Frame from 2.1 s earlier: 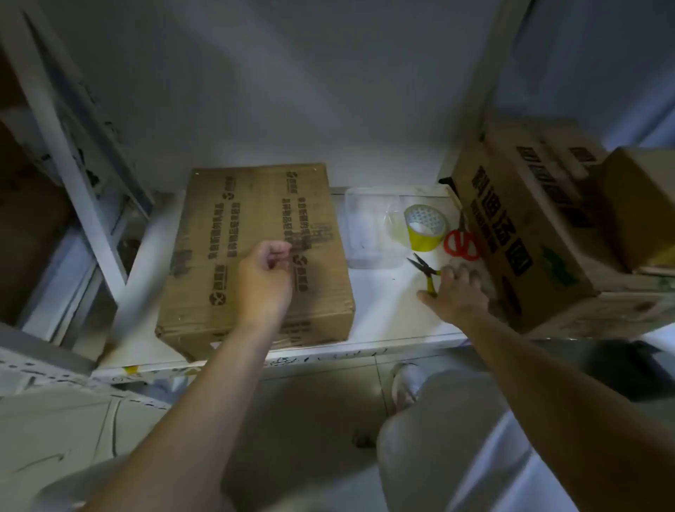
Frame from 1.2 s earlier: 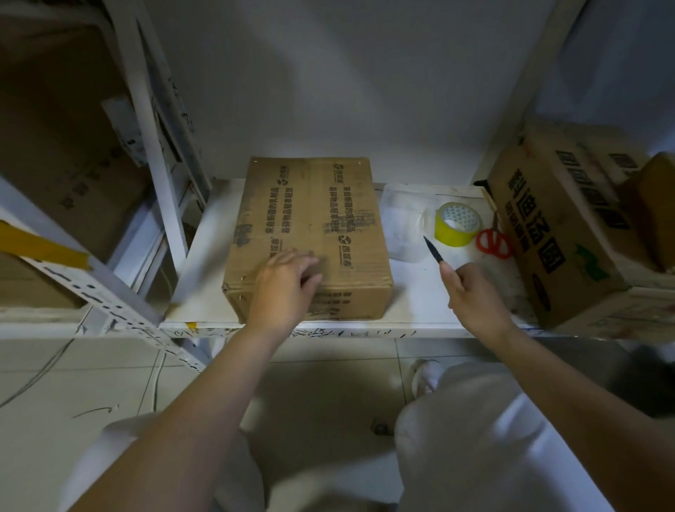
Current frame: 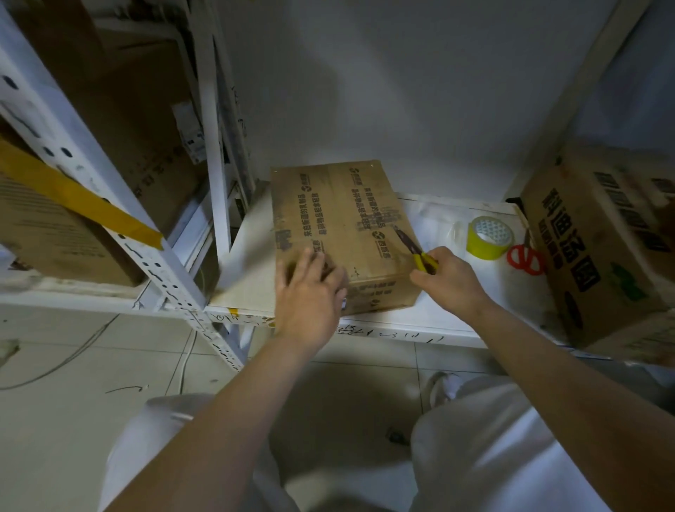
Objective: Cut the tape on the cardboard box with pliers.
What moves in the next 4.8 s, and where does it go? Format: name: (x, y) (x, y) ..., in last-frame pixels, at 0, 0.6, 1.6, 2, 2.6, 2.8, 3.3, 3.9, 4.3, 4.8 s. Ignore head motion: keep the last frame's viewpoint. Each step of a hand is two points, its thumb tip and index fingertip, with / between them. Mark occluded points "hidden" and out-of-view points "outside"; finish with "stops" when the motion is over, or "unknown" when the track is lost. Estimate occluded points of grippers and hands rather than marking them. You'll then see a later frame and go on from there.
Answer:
yellow-handled pliers: (418, 255) (410, 247) (448, 242) (463, 228) (414, 233) (404, 264) (385, 303) stops
left hand: (345, 283)/(344, 262) (270, 293)/(283, 279) (350, 299)/(332, 261) (366, 282)/(344, 251) (370, 305)/(352, 258) (356, 302)/(344, 255) stops
right hand: (413, 270)/(421, 263) (404, 262)/(413, 255) (440, 256)/(450, 259) (452, 244)/(463, 246) (406, 246)/(412, 244) (403, 279)/(407, 267) (381, 312)/(394, 291) (383, 312)/(387, 295) (381, 317)/(391, 299) (383, 312)/(389, 290)

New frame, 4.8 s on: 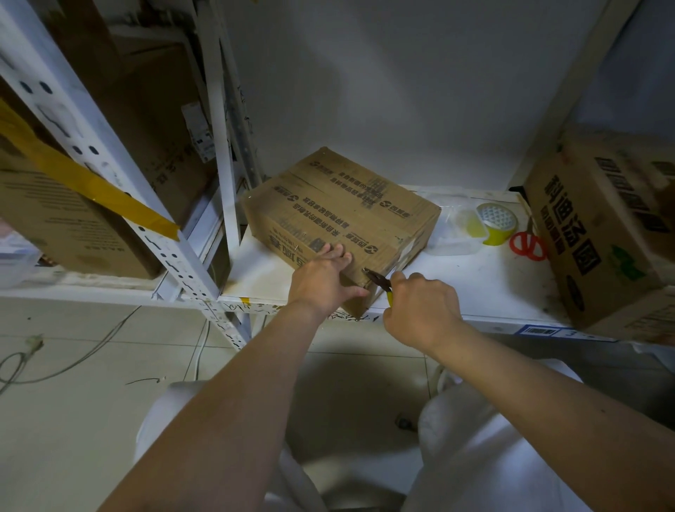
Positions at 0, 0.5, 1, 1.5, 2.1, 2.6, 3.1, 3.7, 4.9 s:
taped cardboard box with small black print: (340, 225) (339, 225) (339, 223) (337, 222) (340, 221) (343, 216) (342, 219) (342, 221) (318, 236)
yellow-handled pliers: (388, 288) (385, 287) (380, 283) (369, 250) (454, 232) (474, 231) (461, 225) (377, 260) (400, 213)
left hand: (366, 286)/(348, 245) (370, 286)/(347, 245) (370, 285)/(347, 246) (361, 282)/(352, 250) (380, 275)/(344, 262) (383, 265)/(355, 264) (384, 255)/(351, 262) (257, 183)/(243, 175) (254, 255)/(237, 272)
right hand: (387, 295)/(393, 274) (384, 294)/(390, 278) (377, 289)/(384, 272) (360, 262)/(365, 255) (441, 244)/(445, 245) (469, 239)/(479, 239) (449, 234)/(459, 240) (362, 270)/(369, 248) (394, 226)/(396, 218)

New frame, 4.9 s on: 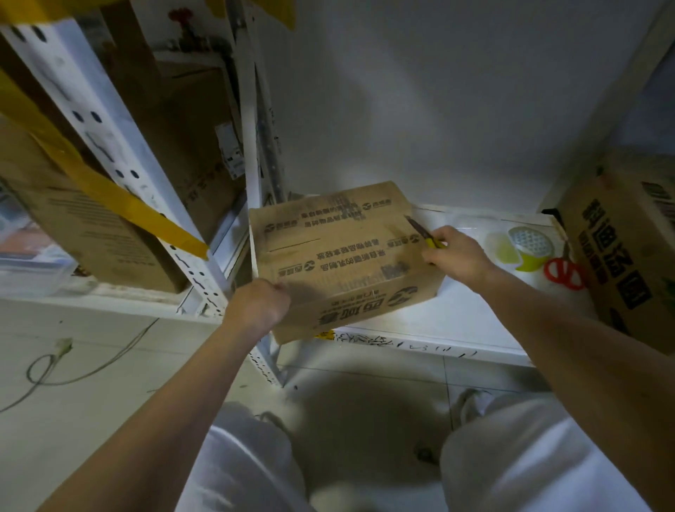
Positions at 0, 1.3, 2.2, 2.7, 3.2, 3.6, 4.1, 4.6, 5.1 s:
yellow-handled pliers: (429, 238) (386, 290) (382, 288) (382, 293) (390, 292) (389, 287) (388, 287) (380, 283) (388, 294)
left hand: (280, 277)/(261, 292) (362, 306)/(346, 260) (364, 307)/(347, 260) stops
right hand: (422, 252)/(424, 242) (381, 301)/(390, 298) (371, 309)/(378, 310) (381, 314)/(390, 309) (392, 311)/(398, 308) (394, 301)/(403, 305) (396, 300)/(404, 303) (392, 294)/(400, 304) (390, 311)/(395, 313)

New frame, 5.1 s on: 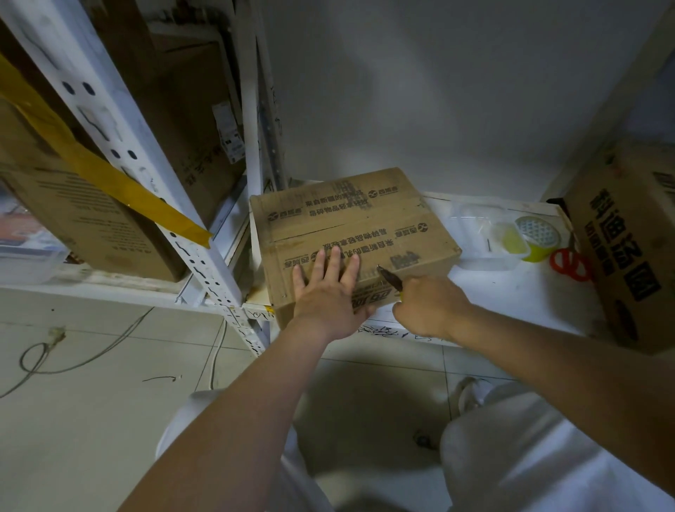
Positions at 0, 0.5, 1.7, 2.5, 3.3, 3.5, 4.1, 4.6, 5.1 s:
taped cardboard box with small black print: (350, 239) (351, 239) (350, 240) (355, 243) (357, 232) (356, 233) (355, 233) (364, 232) (357, 232)
yellow-handled pliers: (398, 284) (391, 244) (497, 240) (454, 231) (411, 267) (404, 294) (393, 306) (397, 258) (418, 245)
small metal nail: (379, 269) (374, 221) (480, 232) hidden (491, 245) stops
left hand: (375, 301)/(355, 249) (374, 302)/(355, 250) (367, 270)/(368, 238) (335, 257)/(317, 245) (345, 282)/(338, 265) (353, 288)/(342, 263) (347, 285)/(343, 266) (312, 227)/(280, 205) (314, 233)/(274, 220)
right hand: (400, 301)/(405, 304) (383, 258)/(394, 258) (500, 255)/(501, 259) (439, 246)/(452, 250) (413, 284)/(413, 265) (410, 309)/(410, 281) (392, 324)/(404, 308) (383, 271)/(384, 267) (403, 259)/(407, 258)

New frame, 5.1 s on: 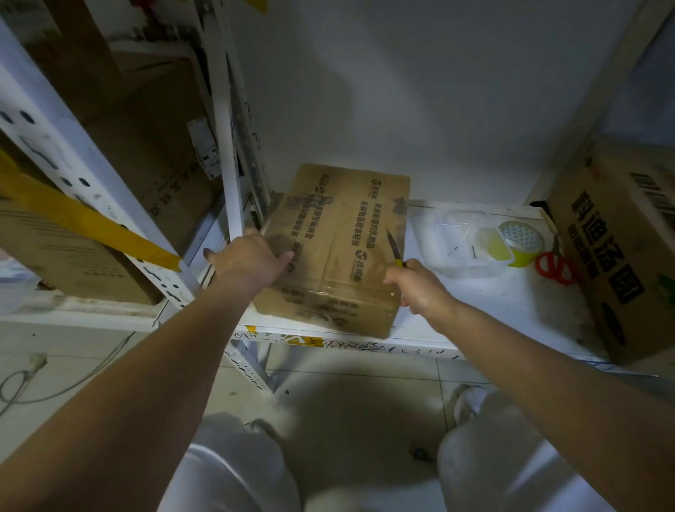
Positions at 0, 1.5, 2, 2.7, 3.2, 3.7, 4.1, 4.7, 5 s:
yellow-handled pliers: (398, 259) (438, 297) (438, 303) (440, 297) (441, 297) (447, 257) (483, 243) (464, 243) (423, 253)
small metal nail: hidden (429, 287) (428, 284) (428, 282) (428, 276) (435, 232) (473, 226) hidden hidden
left hand: (292, 250)/(251, 238) (403, 323)/(387, 270) (404, 327)/(388, 270) (403, 332)/(388, 269) (402, 334)/(390, 272) (403, 330)/(390, 272) (388, 301)/(392, 271) (384, 303)/(388, 269) (261, 278)/(264, 275)
right hand: (383, 274)/(388, 272) (436, 315)/(446, 318) (432, 324)/(442, 327) (440, 321)/(452, 309) (437, 314)/(450, 307) (441, 273)/(454, 272) (478, 252)/(490, 254) (454, 258)/(468, 256) (416, 275)/(424, 274)

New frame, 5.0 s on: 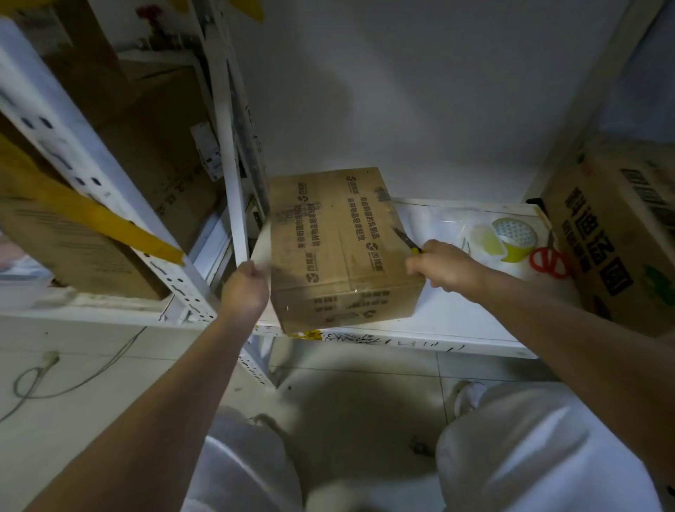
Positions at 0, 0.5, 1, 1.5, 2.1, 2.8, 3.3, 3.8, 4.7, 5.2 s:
yellow-handled pliers: (413, 247) (421, 244) (389, 270) (361, 317) (347, 313) (354, 325) (344, 252) (355, 314) (354, 324) (350, 316)
left hand: (260, 272)/(263, 270) (296, 289)/(302, 300) (334, 297)/(317, 300) (328, 295)/(318, 297) (326, 297)/(315, 301) (327, 295)/(316, 300) (327, 301)/(316, 305) (331, 297)/(321, 301) (329, 297)/(310, 264) (327, 297)/(311, 264)
right hand: (407, 268)/(414, 267) (416, 260)/(420, 257) (386, 292)/(391, 273) (364, 334)/(369, 311) (354, 334)/(365, 332) (353, 345)/(363, 334) (336, 272)/(346, 274) (362, 336)/(365, 317) (355, 341)/(363, 329) (346, 327)/(358, 312)

